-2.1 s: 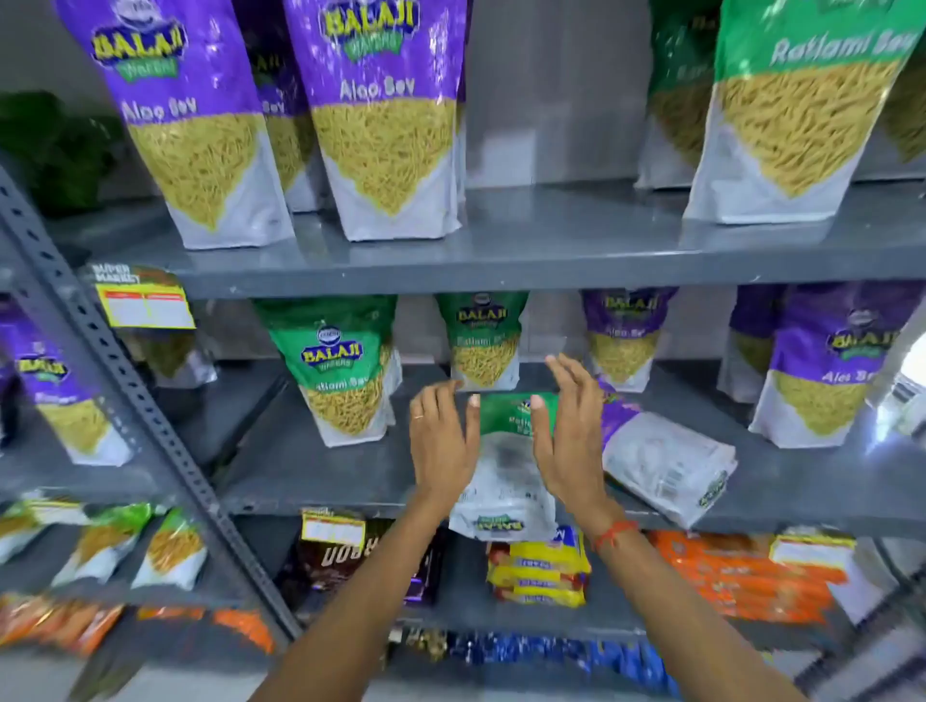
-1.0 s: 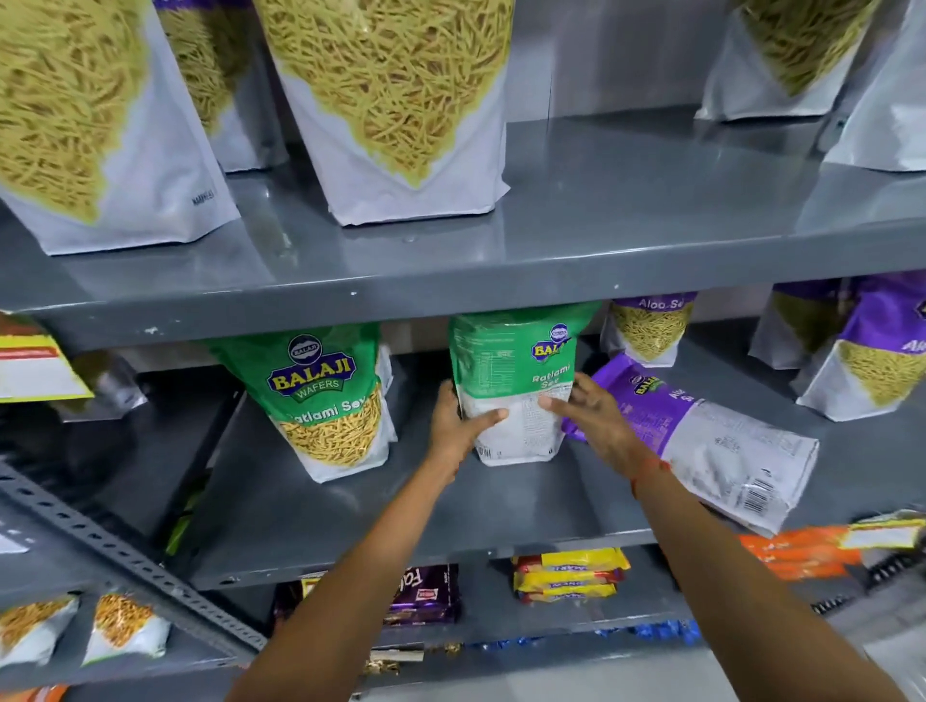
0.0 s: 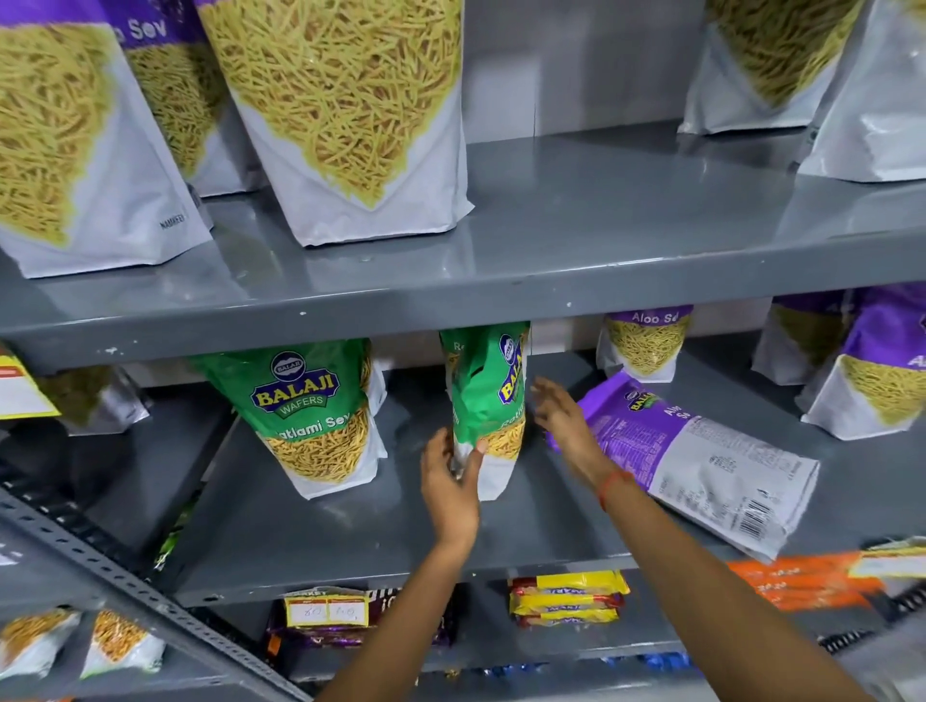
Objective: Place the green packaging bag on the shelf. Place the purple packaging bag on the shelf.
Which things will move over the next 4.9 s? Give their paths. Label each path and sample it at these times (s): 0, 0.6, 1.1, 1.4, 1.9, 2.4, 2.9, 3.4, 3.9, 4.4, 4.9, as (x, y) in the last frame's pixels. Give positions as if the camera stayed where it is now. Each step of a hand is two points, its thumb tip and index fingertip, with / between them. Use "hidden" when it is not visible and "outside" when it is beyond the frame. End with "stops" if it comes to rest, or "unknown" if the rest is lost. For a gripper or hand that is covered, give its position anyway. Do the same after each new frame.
purple Balaji Aloo Sev bag: (690, 462) (690, 462) (690, 462) (690, 462) (663, 459) (685, 423) (662, 378) (683, 378) (680, 387) (685, 381) (702, 362)
left hand: (482, 445)/(458, 435) (429, 414)/(438, 412) (426, 415)/(430, 415) (447, 433)/(415, 408) (675, 453)/(651, 468) (731, 437)/(722, 425) (658, 399)/(624, 372) (749, 411)/(675, 392) (689, 404)/(662, 393) (642, 383)/(657, 367) (695, 401)/(667, 344)
right hand: (538, 406)/(529, 385) (528, 418)/(523, 405) (538, 412)/(539, 415) (557, 414)/(558, 406) (713, 407)/(733, 417) (764, 422)/(756, 421) (723, 399)/(727, 373) (715, 439)/(703, 424) (724, 369)/(699, 357) (736, 391)/(725, 366) (790, 372)/(804, 340)

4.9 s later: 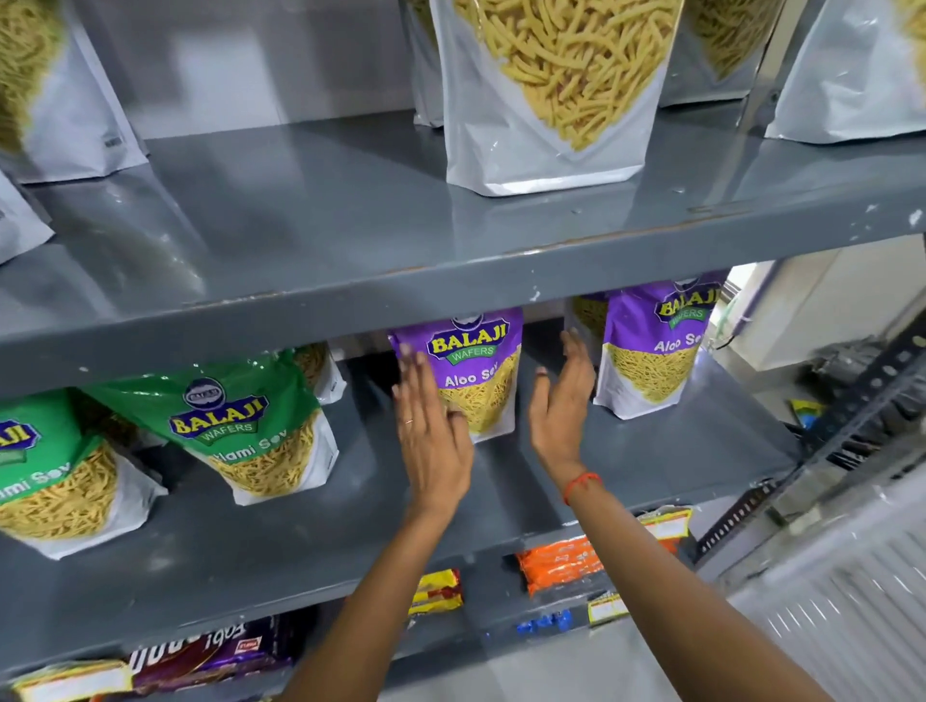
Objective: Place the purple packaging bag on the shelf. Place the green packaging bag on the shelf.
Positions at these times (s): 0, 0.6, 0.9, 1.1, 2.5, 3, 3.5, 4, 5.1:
purple Balaji Aloo Sev bag: (467, 373) (467, 373) (467, 373) (467, 373) (461, 365) (507, 412) (507, 424) (515, 439) (526, 433)
purple Balaji Aloo Sev bag: (657, 344) (657, 344) (668, 339) (709, 367) (758, 383) stops
left hand: (447, 410)/(413, 354) (629, 407)/(588, 378) (635, 417)/(626, 399) (666, 462)/(659, 446) (469, 408)/(424, 402) (460, 505)/(447, 478) (456, 524)/(455, 507) (453, 477)/(455, 466) (439, 499)/(361, 435)
right hand: (542, 369)/(560, 335) (695, 377)/(700, 357) (705, 388)/(692, 367) (749, 427)/(733, 402) (534, 377)/(527, 366) (555, 474)/(543, 465) (569, 470)/(559, 472) (605, 407)/(590, 396) (577, 465)/(591, 410)

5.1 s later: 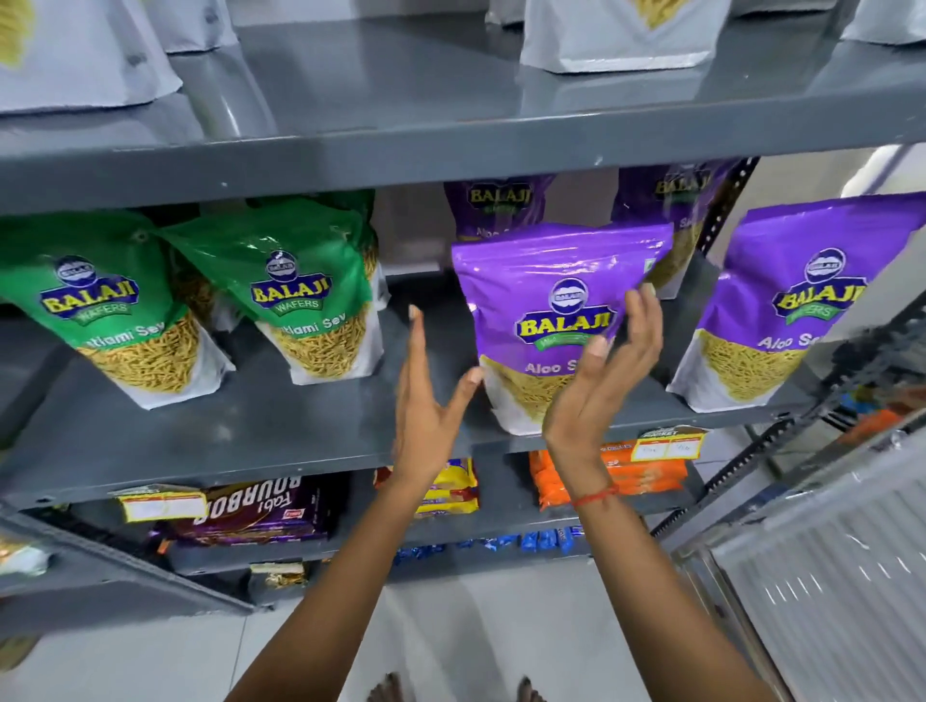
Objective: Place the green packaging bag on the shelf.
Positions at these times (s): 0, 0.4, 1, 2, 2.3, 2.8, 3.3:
green Balaji Ratlami Sev bag: (297, 294) (297, 294) (324, 359) (323, 356) (324, 356) (290, 368) (290, 368)
left hand: (481, 365)/(417, 306) (257, 343)/(220, 324) (280, 410)/(289, 399) (291, 441)/(289, 403) (289, 443)/(287, 405) (47, 375)/outside (110, 384)/(119, 369)
right hand: (610, 330)/(627, 294) (322, 291)/(352, 279) (359, 365)/(363, 359) (373, 378)/(358, 369) (379, 385)/(361, 378) (56, 347)/(89, 307) (171, 357)/(184, 348)

